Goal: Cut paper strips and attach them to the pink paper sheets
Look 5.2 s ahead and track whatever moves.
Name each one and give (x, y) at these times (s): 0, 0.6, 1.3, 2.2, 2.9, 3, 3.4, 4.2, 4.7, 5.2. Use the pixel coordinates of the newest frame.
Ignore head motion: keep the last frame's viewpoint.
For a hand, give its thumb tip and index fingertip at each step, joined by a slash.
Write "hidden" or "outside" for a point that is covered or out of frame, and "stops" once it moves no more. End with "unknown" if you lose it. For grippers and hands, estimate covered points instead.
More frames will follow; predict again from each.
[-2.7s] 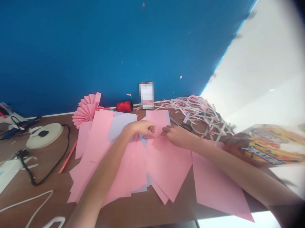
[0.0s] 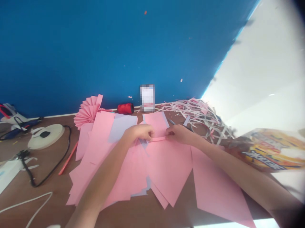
left hand: (150, 141)/(150, 141) (148, 142)/(149, 140) (148, 142)/(147, 141) (148, 142)/(148, 138) (156, 140)/(151, 138) (156, 140)/(151, 137) (152, 141)/(151, 136) (147, 142)/(149, 136) stops
right hand: (169, 137)/(171, 139) (174, 136)/(173, 138) (173, 136)/(173, 137) (171, 147)/(167, 146) (169, 148)/(163, 144) (169, 148)/(161, 143) (170, 148)/(166, 144) (176, 149)/(169, 139) (178, 142)/(175, 142) (169, 139)/(164, 139)

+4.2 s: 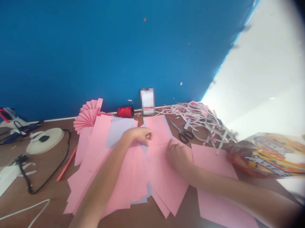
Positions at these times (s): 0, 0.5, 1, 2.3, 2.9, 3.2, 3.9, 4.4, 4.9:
pink pleated paper with lavender edge strips: (158, 130) (157, 129) (156, 129) (161, 111) (161, 128) (160, 127) (156, 125) stops
left hand: (148, 146)/(149, 140) (148, 146)/(148, 140) (148, 146)/(147, 140) (144, 115)/(151, 111) (158, 144)/(163, 133) (158, 141)/(162, 140) (161, 136)/(158, 135) (157, 138)/(154, 140) (152, 137)/(152, 140)
right hand: (176, 153)/(170, 143) (179, 145)/(175, 146) (169, 143)/(165, 142) (169, 123)/(166, 120) (164, 129)/(165, 119) (169, 128)/(169, 116) (168, 135)/(166, 135) (166, 136)/(164, 138) (165, 136)/(164, 138)

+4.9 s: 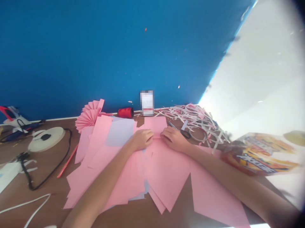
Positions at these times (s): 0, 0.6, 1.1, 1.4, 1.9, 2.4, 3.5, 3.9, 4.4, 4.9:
right hand: (163, 136)/(161, 138) (165, 138)/(168, 139) (167, 135)/(171, 139) (166, 136)/(163, 139) (165, 137)/(160, 138) (163, 141)/(157, 139) (164, 142)/(162, 142) (163, 143)/(161, 142) (170, 147)/(166, 146) (168, 145)/(164, 144)

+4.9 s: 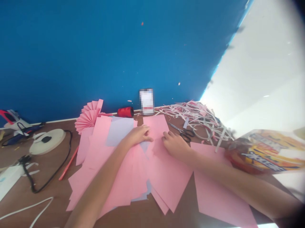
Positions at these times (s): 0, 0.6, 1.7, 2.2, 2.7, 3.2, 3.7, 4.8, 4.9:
pink pleated paper with lavender edge strips: (156, 127) (156, 127) (154, 120) (158, 118) (154, 123) stops
left hand: (153, 140)/(146, 136) (150, 141)/(146, 137) (159, 133)/(158, 129) (153, 131)/(160, 122) (156, 134)/(161, 129) (156, 135)/(154, 136) (154, 133)/(154, 132) (156, 135)/(157, 132) (155, 132)/(157, 131)
right hand: (170, 144)/(166, 143) (166, 137)/(164, 138) (164, 129)/(165, 129) (176, 125)/(172, 120) (166, 135)/(161, 133) (169, 135)/(166, 134) (172, 129)/(167, 127) (166, 133)/(161, 133) (165, 133)/(159, 130)

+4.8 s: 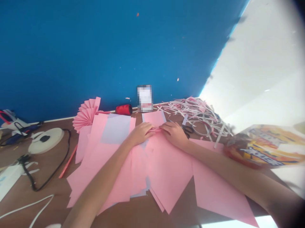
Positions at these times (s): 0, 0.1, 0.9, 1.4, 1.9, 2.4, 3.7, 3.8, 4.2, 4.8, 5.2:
left hand: (155, 133)/(156, 130) (153, 129)/(156, 129) (154, 131)/(158, 130) (152, 133)/(151, 133) (153, 132)/(154, 133) (152, 128)/(154, 130) (153, 131)/(154, 130) (153, 131)/(154, 130) (152, 130)/(154, 130) (148, 130)/(155, 131) (146, 130)/(156, 129)
right hand: (165, 130)/(160, 130) (164, 130)/(158, 127) (165, 132)/(159, 132) (163, 130)/(160, 129) (167, 131)/(162, 132) (168, 127)/(164, 125) (167, 129)/(163, 129) (167, 129)/(163, 130) (170, 130)/(163, 130) (168, 132)/(164, 132) (166, 134)/(160, 130)

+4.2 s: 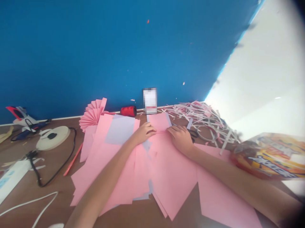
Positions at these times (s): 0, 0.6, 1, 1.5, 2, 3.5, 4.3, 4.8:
right hand: (174, 133)/(167, 132) (172, 135)/(168, 135) (170, 137)/(164, 132) (168, 138)/(163, 135) (167, 138)/(162, 136) (169, 136)/(163, 134) (168, 137)/(163, 134) (167, 138)/(161, 135)

